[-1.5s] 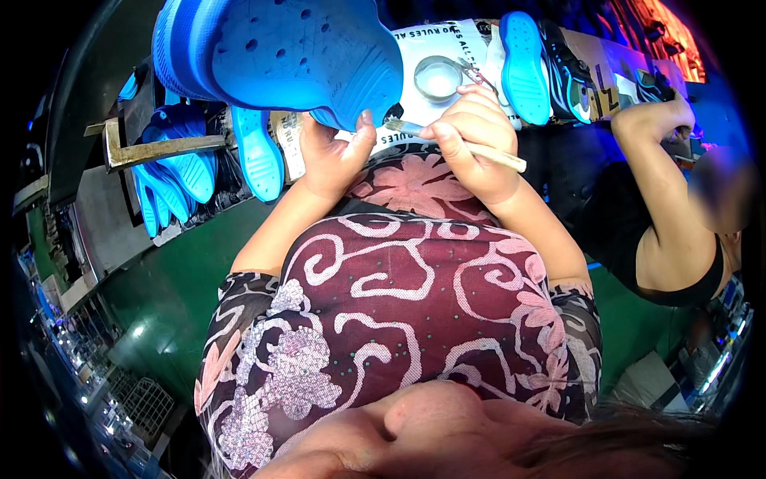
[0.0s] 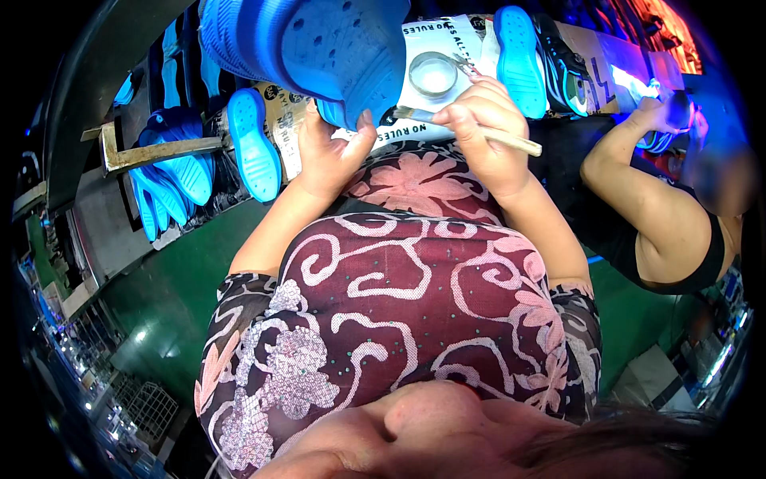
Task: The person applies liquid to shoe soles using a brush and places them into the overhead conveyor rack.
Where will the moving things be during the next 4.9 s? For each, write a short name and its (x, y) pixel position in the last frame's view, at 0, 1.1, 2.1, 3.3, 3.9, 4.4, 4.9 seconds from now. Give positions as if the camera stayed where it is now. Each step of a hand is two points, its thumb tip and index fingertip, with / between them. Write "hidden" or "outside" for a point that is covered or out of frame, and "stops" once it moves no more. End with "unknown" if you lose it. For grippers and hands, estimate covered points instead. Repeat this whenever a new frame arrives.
wooden-handled brush: (469, 129) (553, 154) (529, 131) (493, 83) (461, 119) (457, 121) (455, 120)
blue shoe soles: (317, 54) (556, 40) hidden hidden hidden hidden hidden
blue shoe soles: (254, 144) (254, 144) (241, 149) (252, 106) (286, 37) (272, 46) (263, 53)
left hand: (370, 116)/(344, 86) (508, 110)/(512, 48) (245, 178)/(220, 165) (295, 155)/(284, 133) (342, 100)/(318, 76) stops
right hand: (450, 110)/(451, 120) (528, 116)/(509, 125) (533, 109)/(509, 116) (502, 63)/(477, 71) (456, 96)/(441, 108) (441, 97)/(438, 112) (435, 98)/(435, 109)

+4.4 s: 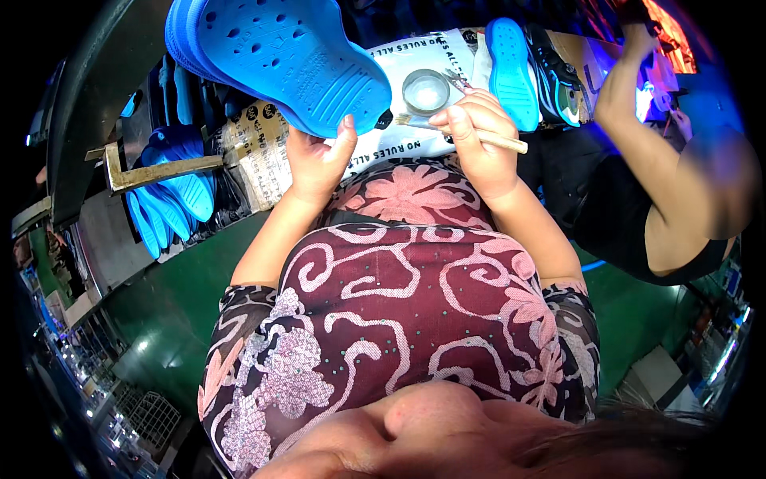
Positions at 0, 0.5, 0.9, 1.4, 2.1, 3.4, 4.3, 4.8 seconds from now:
wooden-handled brush: (462, 133) (460, 132) (445, 137) (446, 137) (455, 138) (511, 142) (446, 106) (422, 107)
blue shoe soles: (287, 62) (279, 68) (270, 77) (263, 85) (310, 77) hidden hidden hidden
blue shoe soles: (190, 187) (190, 187) (190, 187) (190, 187) (190, 187) (190, 187) (191, 169) (193, 182)
right hand: (446, 111)/(444, 125) (441, 112)/(441, 122) (425, 120)/(428, 128) (423, 119)/(429, 130) (427, 125)/(439, 130) (519, 122)/(500, 132) (450, 83)/(438, 99) (419, 83)/(411, 101)

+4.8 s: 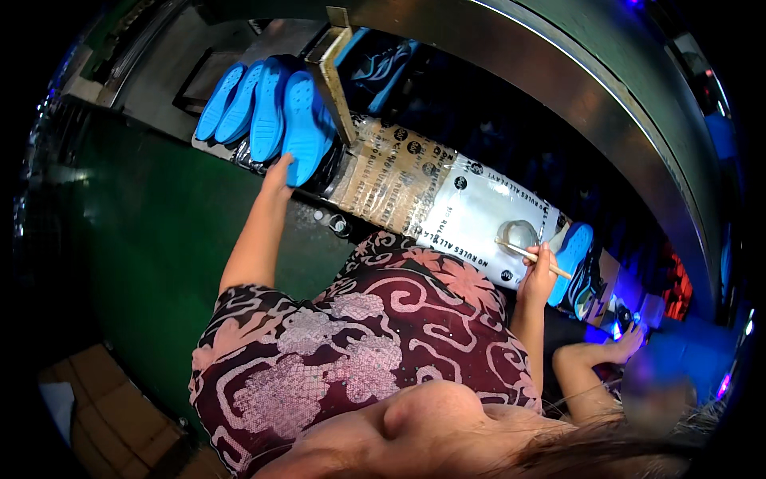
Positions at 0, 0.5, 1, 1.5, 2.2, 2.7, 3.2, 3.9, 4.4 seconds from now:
wooden-handled brush: (535, 259) (530, 256) (541, 278) (550, 274) (525, 276) (528, 276) (525, 280) (531, 284) (555, 303)
blue shoe soles: (305, 126) (344, 224) (435, 196) (493, 184) (546, 204) (552, 213) (556, 223) (544, 257) (622, 226)
blue shoe soles: (318, 120) (379, 205) (456, 161) (462, 193) stops
blue shoe soles: hidden (396, 210) (462, 181) (472, 207) stops
left hand: (292, 155)/(294, 153) (306, 246)/(312, 224) (379, 224)/(382, 215) (437, 214)/(428, 182) (471, 225)/(470, 198) (473, 228)/(478, 200) (479, 231)/(490, 215) (484, 233)/(489, 225) (505, 210)/(508, 159)
right hand: (546, 245)/(532, 250) (539, 243)/(525, 247) (551, 264)/(536, 267) (563, 261)/(543, 263) (524, 261)/(516, 267) (528, 260)/(520, 267) (524, 265)/(517, 269) (519, 257)/(517, 265) (557, 281)/(544, 281)

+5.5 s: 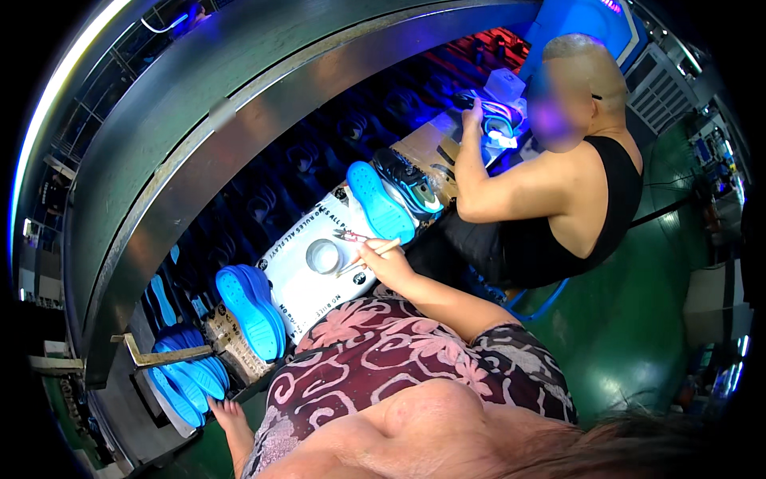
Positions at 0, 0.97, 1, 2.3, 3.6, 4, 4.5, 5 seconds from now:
wooden-handled brush: (371, 255) (380, 257) (379, 257) (377, 248) (365, 276) (364, 283) (363, 280) (384, 261)
blue shoe soles: (203, 375) (220, 425) (225, 431) (208, 324) (249, 280) (242, 281) (238, 286) (237, 269)
blue shoe soles: hidden (221, 401) (226, 406) (231, 330) stops
left hand: (204, 398)/(217, 401) (257, 439)/(249, 427) (262, 441)/(254, 428) (253, 353)/(249, 338) (300, 310)/(284, 296) (302, 310)/(291, 300) (298, 305)/(290, 293) (294, 295)/(284, 281)
right hand: (358, 247)/(354, 260) (374, 239)/(370, 254) (372, 240)/(369, 255) (368, 231)/(364, 250) (344, 272)/(352, 279) (343, 282)/(351, 287) (342, 275)/(351, 285) (366, 252)/(371, 264)

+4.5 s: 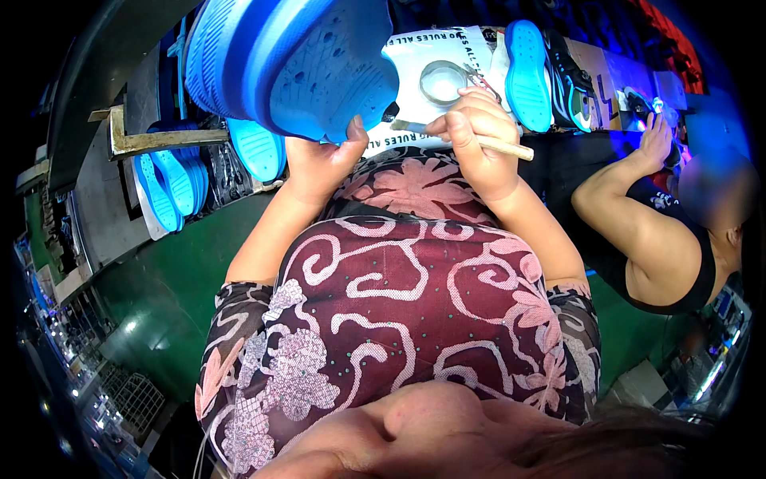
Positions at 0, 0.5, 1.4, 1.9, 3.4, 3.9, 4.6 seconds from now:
wooden-handled brush: (462, 138) (498, 134) (515, 144) (485, 130) (492, 92) (469, 92) (460, 123)
blue shoe soles: (299, 99) (299, 99) (299, 99) (299, 99) (301, 107) (281, 100) (319, 47)
blue shoe soles: (297, 66) (299, 43) hidden hidden hidden hidden hidden
left hand: (356, 119)/(355, 101) (360, 105)/(355, 83) unknown
right hand: (443, 117)/(440, 132) (487, 111)/(478, 124) (521, 124)/(501, 132) (486, 111)/(467, 122) (478, 78)/(475, 83) (457, 83)/(458, 87) (453, 99)/(438, 115)

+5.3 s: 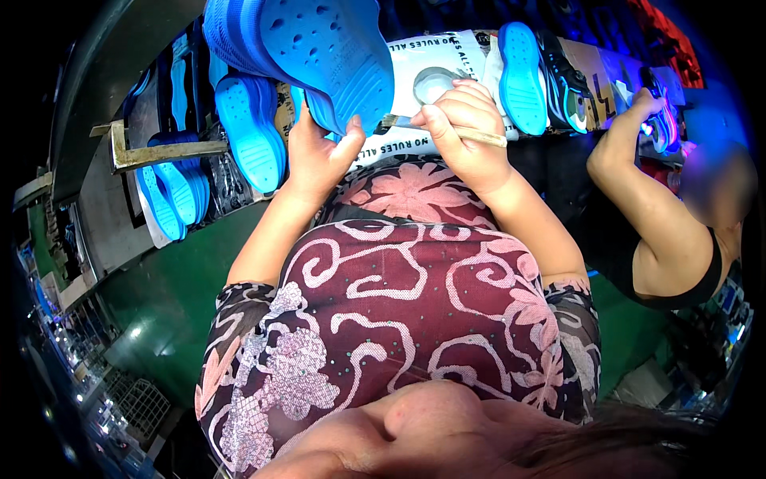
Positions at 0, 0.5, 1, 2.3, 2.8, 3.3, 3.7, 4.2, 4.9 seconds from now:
wooden-handled brush: (445, 129) (451, 137) (454, 138) (507, 144) (478, 132) (464, 117) (455, 116) (439, 117) (420, 137)
blue shoe soles: (314, 60) (298, 64) (285, 86) hidden hidden hidden hidden hidden hidden
blue shoe soles: (251, 132) (251, 132) (251, 132) (251, 132) (251, 132) (208, 145) (192, 148) (208, 93) (241, 75)
left hand: (356, 121)/(337, 93) (360, 118)/(341, 90) (364, 117)/(362, 99) unknown
right hand: (429, 110)/(429, 124) (429, 121)/(438, 131) (434, 117)/(436, 133) (512, 123)/(495, 135) (477, 113)/(461, 124) (457, 98)/(442, 113) (456, 91)/(443, 109) (428, 89)/(414, 110) (396, 115)/(403, 131)

